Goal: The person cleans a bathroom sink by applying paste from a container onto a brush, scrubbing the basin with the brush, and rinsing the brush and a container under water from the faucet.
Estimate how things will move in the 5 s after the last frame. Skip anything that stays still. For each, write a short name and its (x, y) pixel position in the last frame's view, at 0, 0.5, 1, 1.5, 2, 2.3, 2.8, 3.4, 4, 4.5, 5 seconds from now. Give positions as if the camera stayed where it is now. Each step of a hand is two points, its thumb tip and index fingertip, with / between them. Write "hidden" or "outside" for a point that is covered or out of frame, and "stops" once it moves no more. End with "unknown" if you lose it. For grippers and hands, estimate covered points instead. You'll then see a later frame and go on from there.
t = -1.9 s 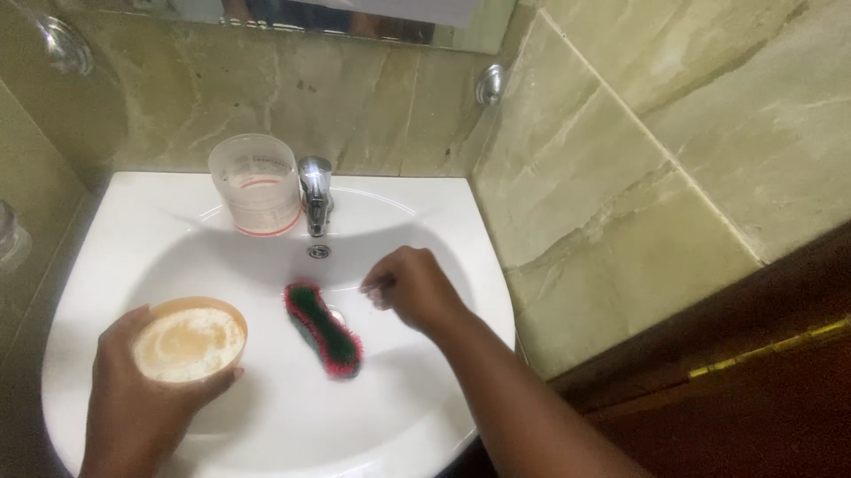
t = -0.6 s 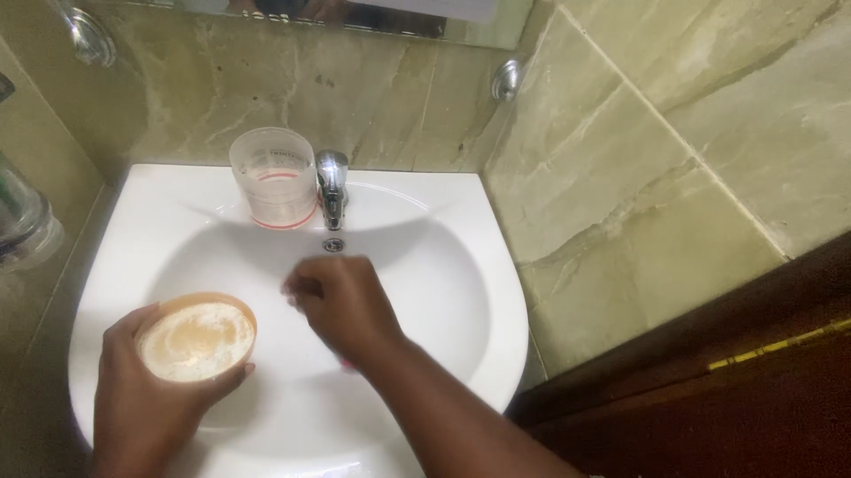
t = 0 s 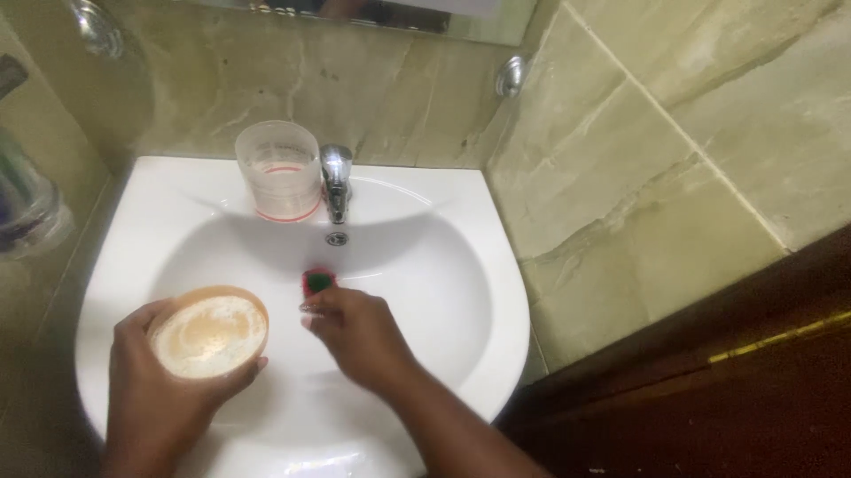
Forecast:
round orange tub of cleaning paste: (209, 335) (161, 404) outside hidden hidden hidden outside outside outside outside hidden
left hand: (260, 362)/(158, 309) (219, 429)/(111, 365) outside unknown
right hand: (307, 322)/(311, 316) (205, 364)/(217, 369) outside outside unknown

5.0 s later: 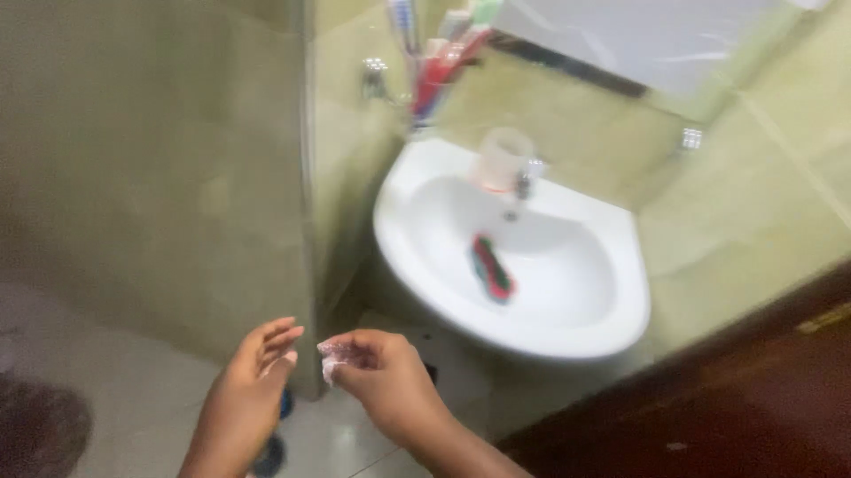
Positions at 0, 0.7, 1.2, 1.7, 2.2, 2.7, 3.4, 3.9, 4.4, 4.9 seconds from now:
green scrub brush with red bristles: (492, 268) (492, 268) (492, 268) (487, 257) (476, 271) (493, 274) (511, 256) (514, 248) stops
left hand: (286, 358)/(288, 328) (425, 279)/(426, 263) (482, 211)/(482, 188) (523, 181)/(527, 162) (539, 174)/(550, 145) (533, 166)/(543, 161) (531, 174)/(535, 163) (530, 169)/(537, 162) (532, 177)/(536, 163) (537, 179)/(534, 158)
right hand: (327, 374)/(321, 356) (504, 249)/(496, 245) (508, 249)/(522, 238) (482, 276)/(501, 268) (475, 291)/(497, 290) (493, 288)/(502, 300) (512, 269)/(515, 273) (516, 262)/(517, 265) stops

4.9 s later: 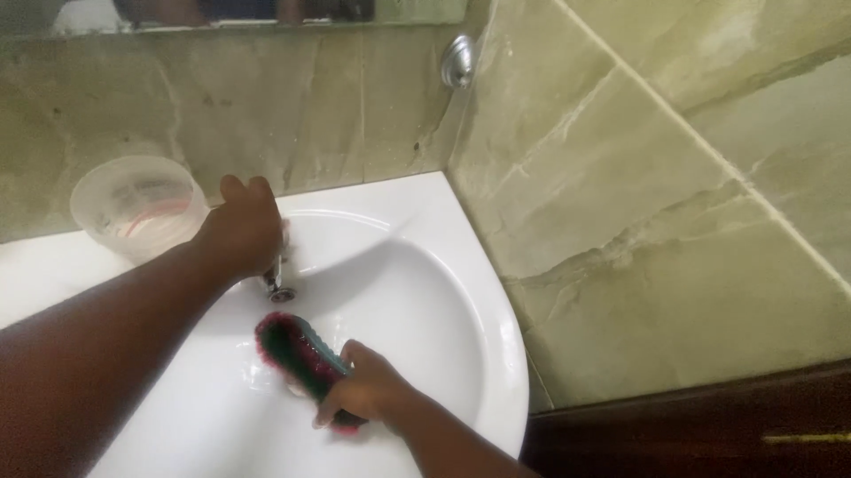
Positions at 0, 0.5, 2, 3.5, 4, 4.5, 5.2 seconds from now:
green scrub brush with red bristles: (311, 372) (270, 434) outside outside outside outside (292, 455)
left hand: (281, 233)/(253, 194) outside/(209, 458) outside outside outside/(162, 453) outside/(162, 463) outside/(164, 474)
right hand: (325, 422)/(340, 374) outside/(290, 428) outside/(239, 475) outside outside/(277, 473) outside outside/(284, 448)

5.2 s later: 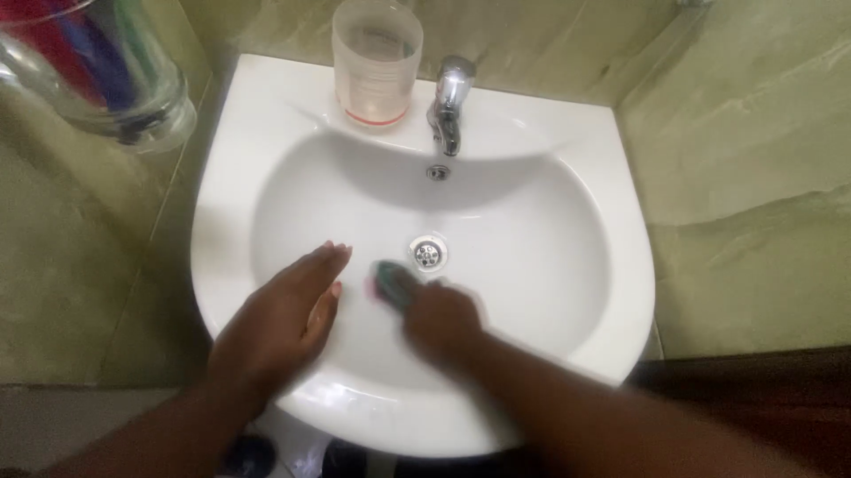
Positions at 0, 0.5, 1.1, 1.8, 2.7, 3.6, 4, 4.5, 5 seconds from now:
green scrub brush with red bristles: (412, 300) (382, 320) (408, 324) (375, 310) (397, 284) (432, 280) (476, 296) (473, 291) (418, 301)
left hand: (334, 295)/(345, 256) (325, 289)/(338, 253) (320, 285)/(334, 246) (327, 285)/(337, 252) (325, 283)/(336, 248) (321, 282)/(331, 246) (316, 286)/(327, 247) (322, 284)/(335, 246) (326, 287)/(339, 251)
right hand: (420, 323)/(405, 294) (402, 333)/(400, 312) (408, 336)/(396, 298) (384, 325)/(376, 295) (394, 301)/(389, 275) (424, 302)/(416, 263) (453, 320)/(441, 294) (453, 312)/(442, 291) (408, 307)/(392, 281)

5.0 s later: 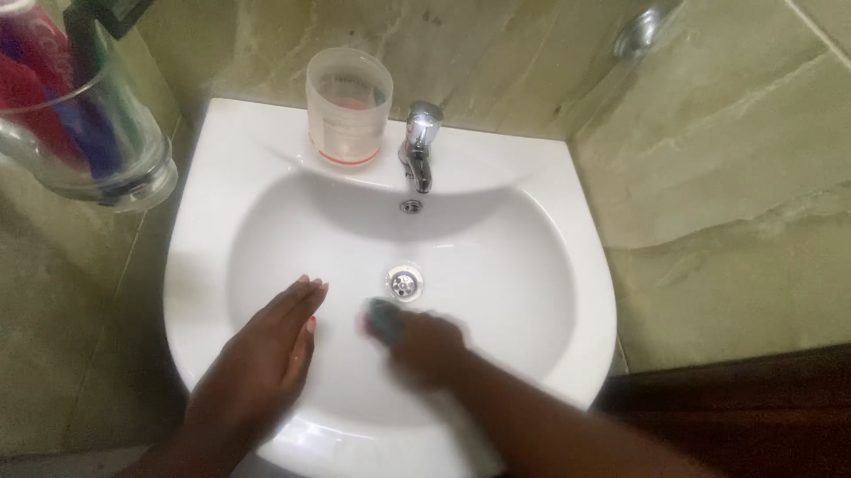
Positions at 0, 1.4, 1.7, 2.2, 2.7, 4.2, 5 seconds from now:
green scrub brush with red bristles: (400, 332) (412, 318) (354, 357) (371, 363) (430, 371) (413, 349) (383, 363)
left hand: (312, 327)/(323, 290) (302, 324)/(311, 280) (301, 321)/(310, 275) (305, 320)/(317, 277) (305, 317)/(313, 280) (352, 350)/(360, 309) (353, 347)/(359, 304)
right hand: (391, 339)/(373, 313) (389, 318)/(390, 294) (341, 369)/(329, 329) (373, 379)/(349, 327) (432, 384)/(397, 342) (420, 370)/(394, 337) (389, 374)/(396, 367)

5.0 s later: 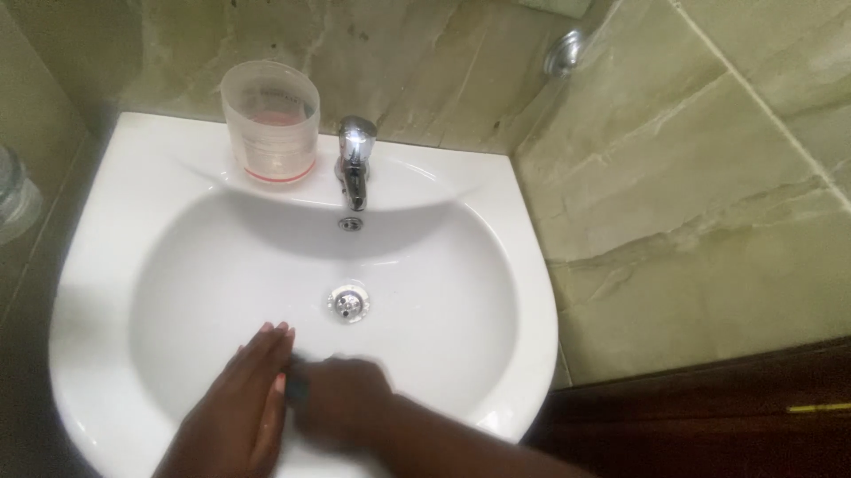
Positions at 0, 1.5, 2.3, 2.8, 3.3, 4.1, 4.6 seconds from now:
green scrub brush with red bristles: (316, 393) (348, 324) (411, 311) (463, 306) (466, 324) (329, 413) (315, 417)
left hand: (276, 380)/(285, 332) (268, 374)/(272, 326) (268, 376)/(271, 331) (262, 378)/(266, 330) (261, 381)/(269, 333) (266, 373)/(272, 327) (258, 371)/(259, 326)
right hand: (322, 404)/(333, 395) (355, 340)/(349, 300) (395, 327)/(388, 292) (448, 336)/(445, 325) (455, 365)/(438, 349) (321, 432)/(308, 402) (304, 422)/(299, 395)

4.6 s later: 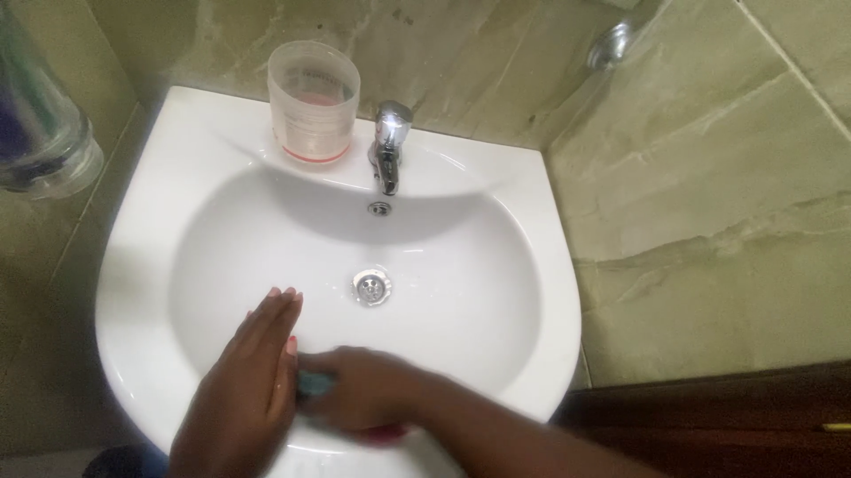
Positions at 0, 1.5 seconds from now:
green scrub brush with red bristles: (335, 394) (314, 357)
left hand: (288, 342)/(291, 300) (266, 335)/(248, 288)
right hand: (325, 397)/(321, 372) (294, 370)/(279, 332)

